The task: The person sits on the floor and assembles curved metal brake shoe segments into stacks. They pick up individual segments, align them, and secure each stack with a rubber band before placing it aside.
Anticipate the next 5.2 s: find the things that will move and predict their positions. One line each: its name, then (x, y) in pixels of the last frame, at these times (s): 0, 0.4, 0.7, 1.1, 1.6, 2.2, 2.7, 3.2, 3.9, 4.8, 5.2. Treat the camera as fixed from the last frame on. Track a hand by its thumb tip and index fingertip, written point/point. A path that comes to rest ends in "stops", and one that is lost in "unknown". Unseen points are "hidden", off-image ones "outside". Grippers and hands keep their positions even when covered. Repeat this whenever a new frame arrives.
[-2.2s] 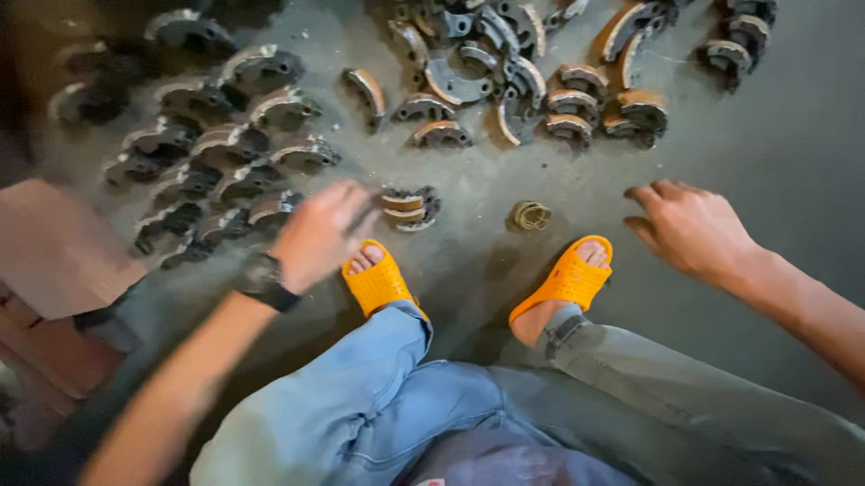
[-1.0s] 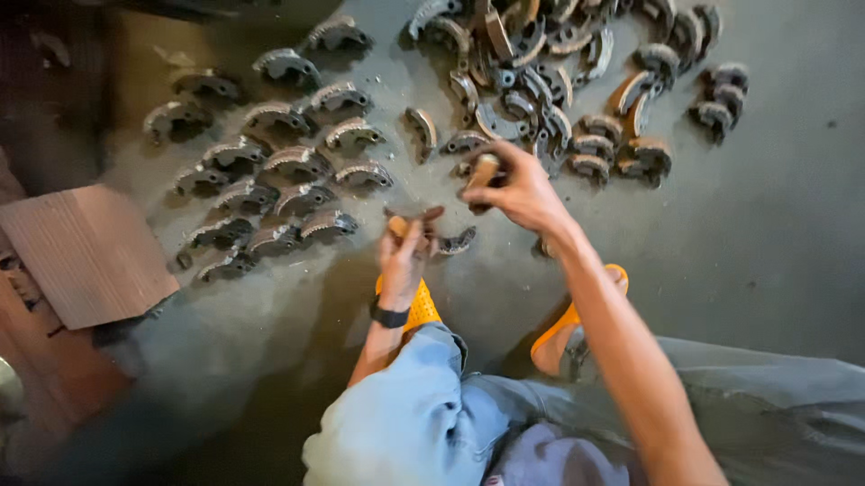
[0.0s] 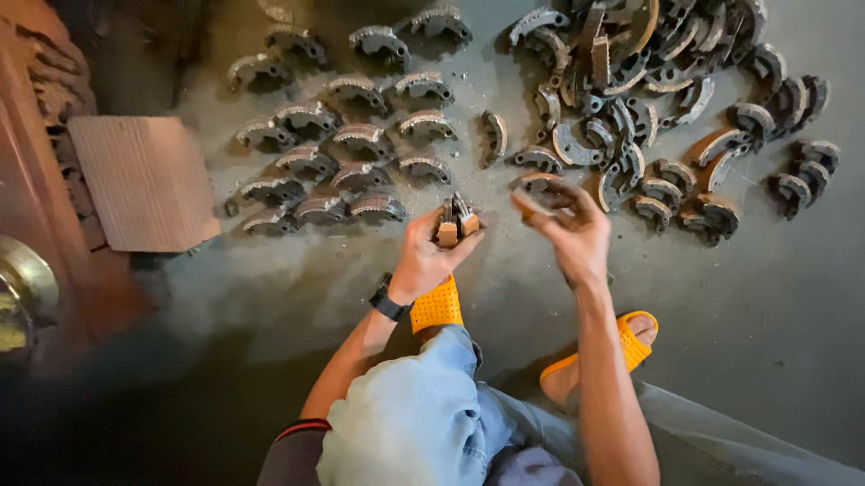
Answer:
stack of three tan-lined brake shoes: (456, 225) (470, 215) (481, 216) (487, 198) (476, 201) (501, 185) (690, 268) (744, 324) (751, 319) stops
curved brake shoe segment: (719, 208) (719, 208) (719, 208) (719, 208) (719, 208) (719, 208) (719, 208) (719, 208) (715, 207) (853, 142) (857, 171)
left hand: (485, 238)/(472, 234) (486, 234)/(477, 235) (494, 232)/(488, 233) (481, 171)/(482, 191) (471, 169)/(471, 196) (520, 203)/(505, 192) (666, 293)/(662, 308) (546, 296)/(549, 273) (704, 260)/(692, 250) (636, 225)/(628, 203) (563, 230)/(561, 220)
right hand: (528, 223)/(550, 194) (501, 237)/(511, 217) (503, 242)/(509, 226) (508, 204)/(505, 203) (500, 200)/(496, 201) (505, 238)/(534, 203) (660, 299)/(706, 271) (727, 353)/(758, 328) (705, 234)/(728, 214) outside (760, 79)/(789, 57)

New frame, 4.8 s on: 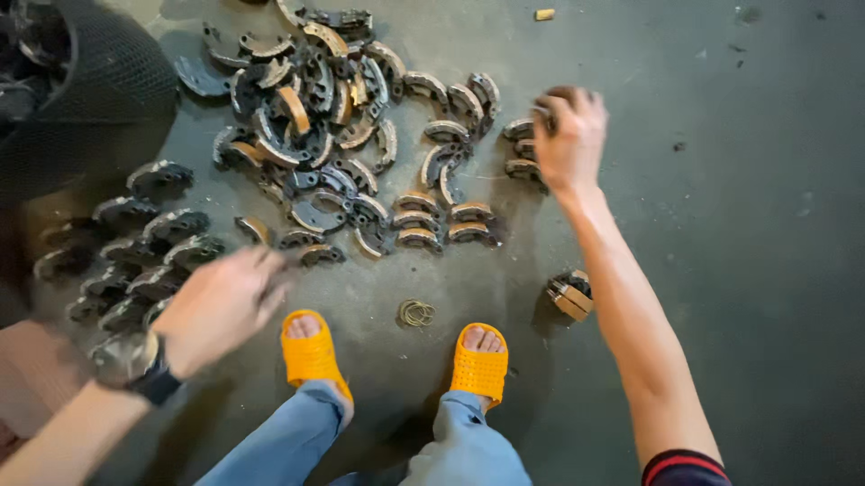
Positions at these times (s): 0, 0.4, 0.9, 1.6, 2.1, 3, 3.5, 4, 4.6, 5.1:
stack of three worn brake shoes: (418, 221) (418, 221) (418, 221) (418, 221) (426, 225) (416, 256) (417, 258) (497, 250) (597, 239) (610, 239)
curved brake shoe segment: (551, 108) (577, 130) stops
curved brake shoe segment: (424, 89) (420, 80) (602, 87) hidden hidden hidden hidden hidden (585, 106) (585, 106)
left hand: (290, 295)/(290, 275) (289, 307)/(295, 295) (357, 281)/(365, 273) (388, 274)/(385, 249) (415, 256)/(419, 199) (376, 306)/(378, 290) (376, 311)/(376, 302) (355, 322)/(357, 312) (375, 316)/(379, 306) (383, 318)/(385, 310)
right hand: (537, 115)/(539, 108) (422, 102)/(430, 75) (589, 108)/(598, 75) (477, 234)/(497, 210) (468, 250)/(483, 205) (423, 285)/(415, 268) (422, 292)/(418, 275) (420, 265)/(418, 255) (595, 262)/(612, 242) (595, 268)/(613, 240)

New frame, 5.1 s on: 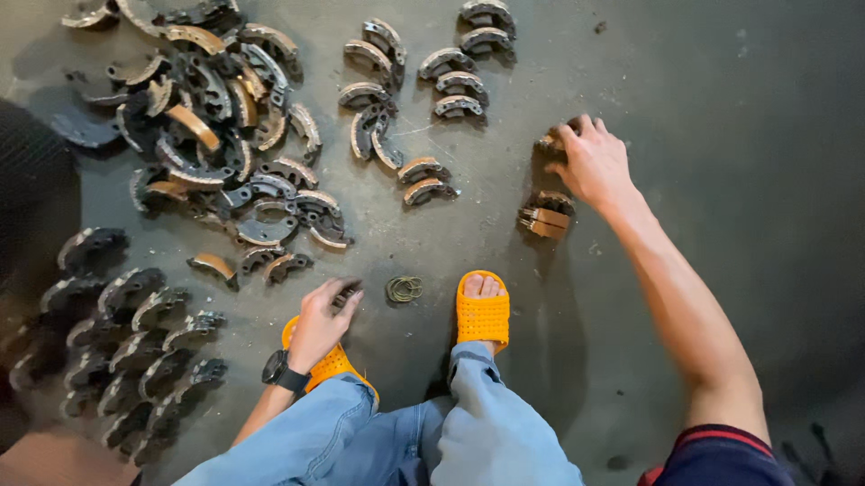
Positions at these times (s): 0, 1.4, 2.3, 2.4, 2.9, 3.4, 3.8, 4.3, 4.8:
curved brake shoe segment: (461, 85) (461, 85) (457, 106) stops
curved brake shoe segment: (458, 107) (458, 107) (448, 124) stops
curved brake shoe segment: (385, 38) (385, 38) (385, 38) (385, 38) (385, 38) (413, 145) (433, 224) (418, 227) (426, 246)
curved brake shoe segment: (362, 132) (362, 132) (362, 132) (365, 124) (348, 148) (364, 208) (371, 225) (371, 229) (421, 230)
left hand: (362, 300)/(362, 292) (355, 300)/(358, 291) (354, 156)/(345, 143) (369, 144)/(354, 136) (351, 162)/(344, 152) (358, 222)/(364, 199) (372, 239)/(368, 224) (373, 241)/(365, 231) (416, 233)/(417, 226)
right hand: (553, 178)/(561, 143) (486, 131)/(480, 117) (452, 148)/(467, 96) (454, 147)/(461, 89) (400, 48)/(410, 29) unknown

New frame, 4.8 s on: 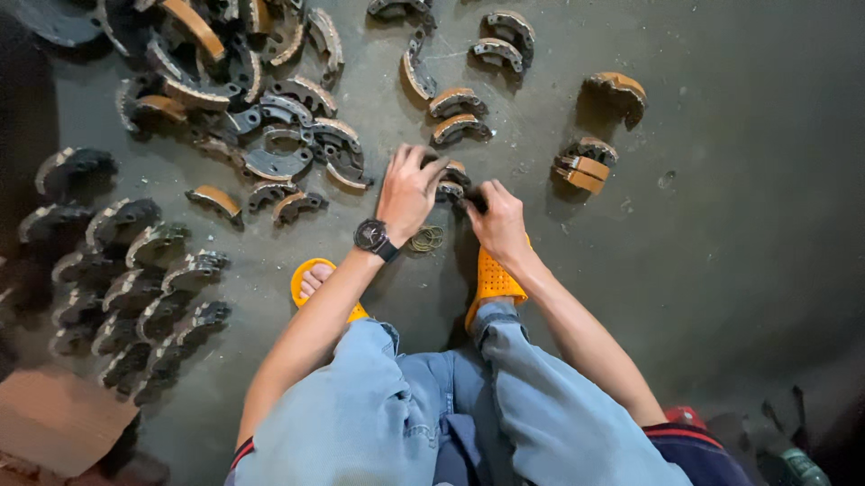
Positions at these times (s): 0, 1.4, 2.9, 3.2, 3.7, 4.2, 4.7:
curved brake shoe segment: (510, 27) (510, 27) (510, 27) (510, 27) (510, 27) (510, 27) (516, 59)
curved brake shoe segment: (496, 53) (496, 53) (466, 142) (452, 152) stops
curved brake shoe segment: (450, 171) (441, 171) (441, 171) (441, 171) (440, 168) (402, 54) (398, 54)
curved brake shoe segment: (415, 70) (410, 28) stops
left hand: (446, 175)/(447, 167) (399, 51)/(392, 35) (417, 122)/(412, 89) (411, 176)/(408, 164) (425, 179)/(421, 171) (388, 64)/(376, 58) (379, 65)/(365, 55)
right hand: (466, 212)/(477, 205) (508, 122)/(509, 105) (485, 153)/(492, 142) (487, 143)/(488, 132) (464, 172)/(468, 167) (515, 117)/(516, 115) (524, 71)/(533, 54)

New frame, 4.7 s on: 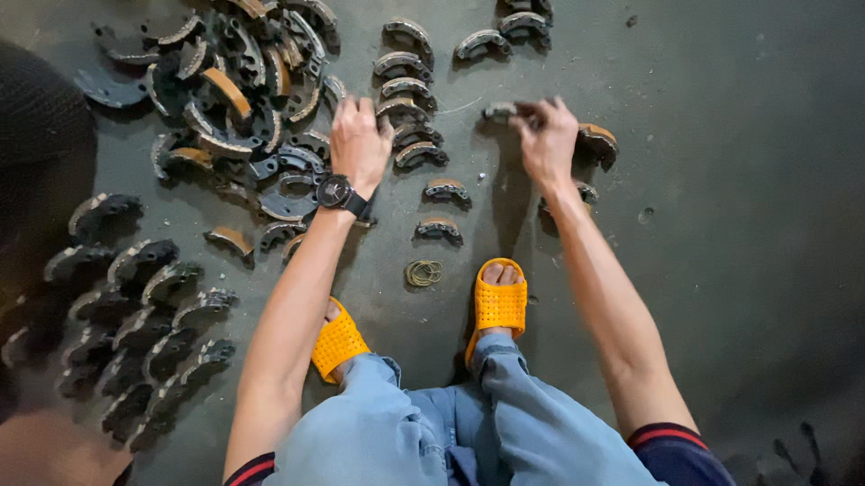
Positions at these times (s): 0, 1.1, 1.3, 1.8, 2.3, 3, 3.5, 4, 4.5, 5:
curved brake shoe segment: (482, 45) (482, 45) (482, 45) (482, 45) (504, 170) (502, 231) stops
curved brake shoe segment: (504, 113) (451, 207) stops
curved brake shoe segment: (407, 90) (407, 90) (407, 90) (407, 90) (407, 90) (403, 91) (429, 90) (505, 217) (502, 218) (503, 209)
left hand: (385, 120)/(373, 112) (442, 235)/(428, 220) (436, 225)/(425, 199) (434, 234)/(424, 206) (412, 261)/(406, 237) (407, 261)/(404, 243) (435, 247)/(434, 232) (421, 246)/(422, 235) (411, 250)/(409, 242) (414, 248)/(413, 238)
right hand: (511, 123)/(519, 110) (486, 176)/(476, 168) (513, 144)/(506, 134) (501, 104)/(492, 89) (503, 181)/(505, 166) (416, 95)/(425, 84) (455, 111)/(460, 110) (528, 232)/(537, 218) (520, 246)/(513, 213) (521, 213)/(526, 171)

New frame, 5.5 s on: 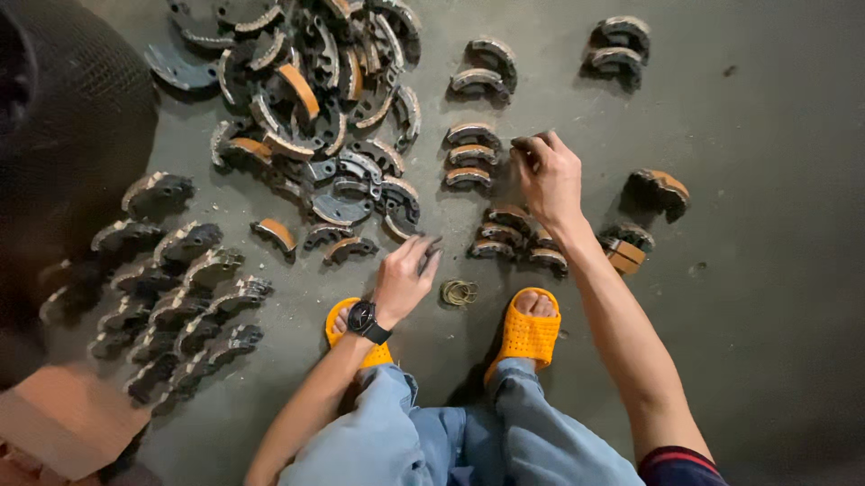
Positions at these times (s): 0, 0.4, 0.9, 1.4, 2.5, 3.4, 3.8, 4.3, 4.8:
curved brake shoe segment: (472, 157) (469, 154) (556, 167) (557, 227) (557, 227) (557, 227) (557, 227) (557, 227) hidden
curved brake shoe segment: (469, 178) (469, 178) (469, 178) (469, 178) (469, 178) (469, 178) (464, 126) (444, 221) (447, 231)
left hand: (441, 258)/(440, 248) (435, 248)/(438, 237) (439, 265)/(440, 250) (460, 284)/(462, 270) (446, 264)/(448, 258) (447, 223)/(448, 209) (455, 202)/(455, 203) (437, 175)/(451, 229) (463, 218)/(461, 237)
right hand: (517, 157)/(519, 152) (487, 159)/(492, 147) (567, 184)/(572, 179) (644, 243)/(644, 231) (520, 188)/(524, 180) (531, 143)/(553, 137) (471, 155)/(484, 121) (466, 235)/(470, 216) (513, 156)/(517, 152)

